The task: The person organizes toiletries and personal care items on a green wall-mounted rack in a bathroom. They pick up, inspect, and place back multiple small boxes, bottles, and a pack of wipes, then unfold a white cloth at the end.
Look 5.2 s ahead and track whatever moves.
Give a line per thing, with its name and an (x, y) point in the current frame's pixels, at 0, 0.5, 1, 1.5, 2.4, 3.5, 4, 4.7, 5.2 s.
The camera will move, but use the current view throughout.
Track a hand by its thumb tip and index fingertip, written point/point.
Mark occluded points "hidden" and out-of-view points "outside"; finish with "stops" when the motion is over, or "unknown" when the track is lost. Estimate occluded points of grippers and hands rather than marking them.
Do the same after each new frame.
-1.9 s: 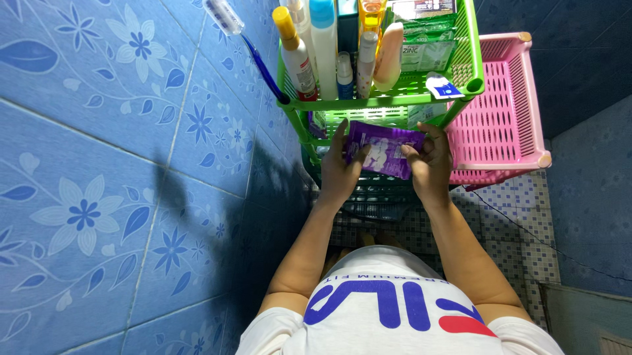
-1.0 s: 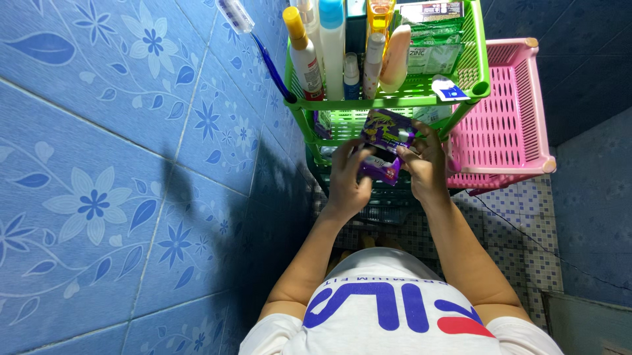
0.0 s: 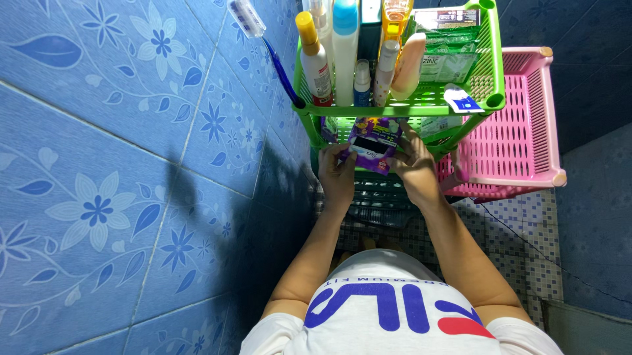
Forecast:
purple sanitary pad packet: (373, 144) (368, 135) (354, 128) (336, 127) (324, 126) (329, 130) stops
left hand: (354, 156)/(349, 147) (354, 151)/(351, 140) (346, 149)/(339, 130) (329, 138)/(327, 122) (328, 140)/(320, 116) (418, 133)/(423, 123) (419, 143)/(419, 138) (447, 120)/(448, 118) (428, 123)/(432, 121)
right hand: (388, 160)/(400, 124) (381, 143)/(385, 120) (361, 127)/(364, 112) (336, 129)/(337, 110) (335, 139)/(336, 109) (409, 149)/(418, 131) (414, 149)/(420, 132) (411, 141)/(424, 127) (411, 143)/(419, 127)

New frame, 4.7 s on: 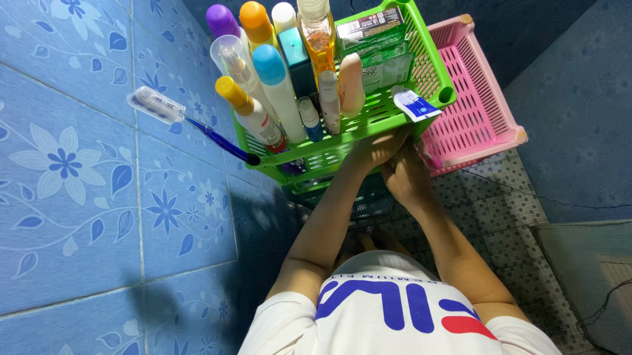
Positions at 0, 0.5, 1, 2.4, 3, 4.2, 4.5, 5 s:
green Protex packet: hidden hidden (373, 147) (365, 149) (364, 156) (379, 208) (383, 211) (399, 217)
left hand: (410, 126)/(409, 121) (390, 128)/(392, 124) (359, 136)/(359, 129) (358, 131)/(353, 121) (348, 152)/(341, 145) (360, 193)/(363, 184) (368, 195)/(366, 188) (399, 228)/(394, 190)
right hand: (381, 158)/(389, 140) (383, 160)/(384, 142) (379, 166)/(379, 142) (376, 169)/(371, 130) (378, 166)/(387, 147) (392, 176)/(390, 177) (383, 196)/(386, 182) (405, 204)/(413, 180)

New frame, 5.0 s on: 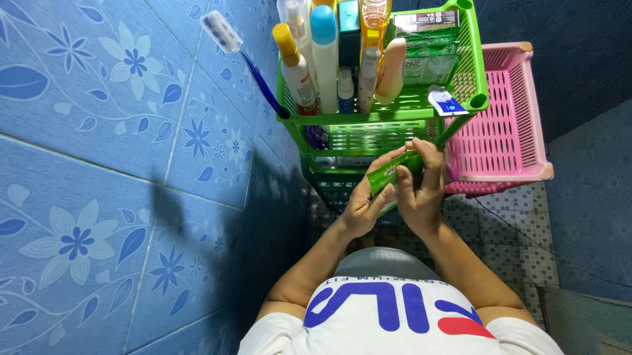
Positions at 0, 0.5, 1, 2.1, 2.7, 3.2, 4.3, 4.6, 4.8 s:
green Protex packet: (393, 177) (386, 186) (428, 169) (374, 167) (357, 172) (357, 166) (350, 139) (345, 132) (341, 130)
left hand: (390, 189)/(396, 156) (356, 225)/(375, 149) (418, 216)/(416, 160) (349, 177)/(357, 167) (334, 180)/(344, 166) (329, 174)/(337, 161) (342, 159)/(338, 136) (336, 154)/(335, 131) (335, 147)/(334, 125)
right hand: (402, 167)/(416, 146) (379, 223)/(393, 166) (441, 197)/(438, 148) (395, 193)/(404, 156) (385, 194)/(392, 158) (395, 188)/(396, 170) (365, 159)/(356, 152) (355, 149)/(344, 132) (348, 139)/(339, 122)

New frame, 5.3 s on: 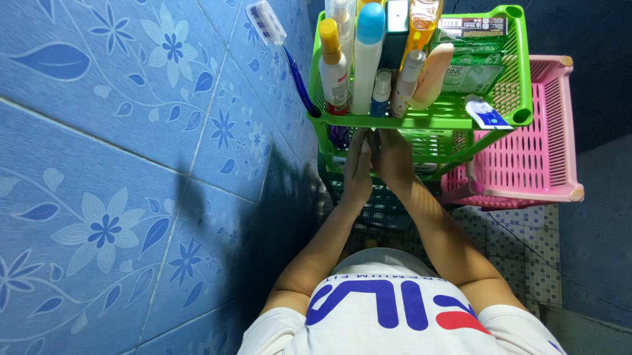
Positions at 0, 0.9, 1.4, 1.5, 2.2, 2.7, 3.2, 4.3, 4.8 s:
green Protex packet: (367, 134) (355, 137) (353, 138) (352, 139) (349, 143) stops
left hand: (366, 148)/(362, 126) (353, 156)/(348, 134) (348, 163)/(344, 140) (346, 164)/(342, 142) (345, 183)/(353, 181) (362, 191)/(366, 180) (374, 185)/(364, 173) (354, 171)/(352, 167) (356, 170)/(353, 167)
right hand: (369, 135)/(374, 126) (357, 148)/(360, 126) (351, 152)/(357, 120) (350, 155)/(357, 122) (372, 171)/(372, 162) (378, 198)/(383, 197) (401, 201)/(411, 177) (393, 191)/(409, 168) (387, 189)/(402, 161)

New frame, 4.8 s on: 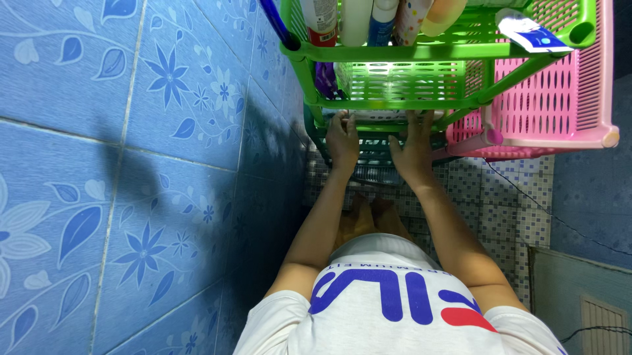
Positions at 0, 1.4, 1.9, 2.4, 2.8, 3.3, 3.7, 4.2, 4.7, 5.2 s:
white and green facial tissue pack: (383, 115) (386, 117) (387, 118) (385, 117) (383, 118) (382, 119) (383, 120) (382, 121) (381, 123) (375, 129)
left hand: (352, 117)/(347, 115) (353, 111)/(347, 106) (357, 111)/(345, 95) (358, 111)/(348, 97) (363, 105)/(342, 99) (361, 108)/(337, 103) (360, 114)/(339, 116) (367, 109)/(339, 115) (366, 115)/(342, 114) (363, 134)/(341, 129)
right hand: (390, 138)/(409, 101) (398, 133)/(421, 98) (399, 130)/(427, 98) (398, 128)/(399, 103) (396, 128)/(392, 104) (399, 129)/(397, 99) (393, 126)/(389, 106) (387, 136)/(378, 111) (387, 138)/(392, 114) (387, 135)/(400, 108)

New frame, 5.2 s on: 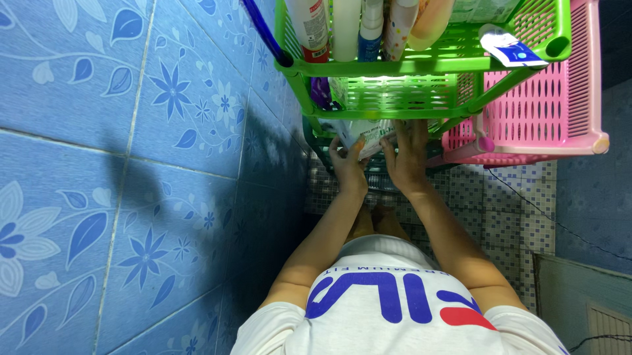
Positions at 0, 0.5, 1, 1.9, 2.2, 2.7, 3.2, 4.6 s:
white and green facial tissue pack: (372, 135) (370, 140) (377, 152) (383, 176) (393, 177) (421, 156) (428, 131) (418, 112)
left hand: (360, 140)/(339, 136) (353, 156)/(334, 149) (350, 173)/(334, 162) (342, 197)/(332, 177) (345, 202)/(334, 174) (362, 186)/(342, 158) (360, 152)/(347, 137) (358, 125)/(348, 108)
right hand: (383, 141)/(394, 115) (387, 147)/(389, 137) (392, 159)/(401, 146) (403, 187)/(429, 169) (420, 199)/(449, 180) (464, 186)/(479, 176) (460, 171)/(481, 167) (436, 163)/(456, 140)

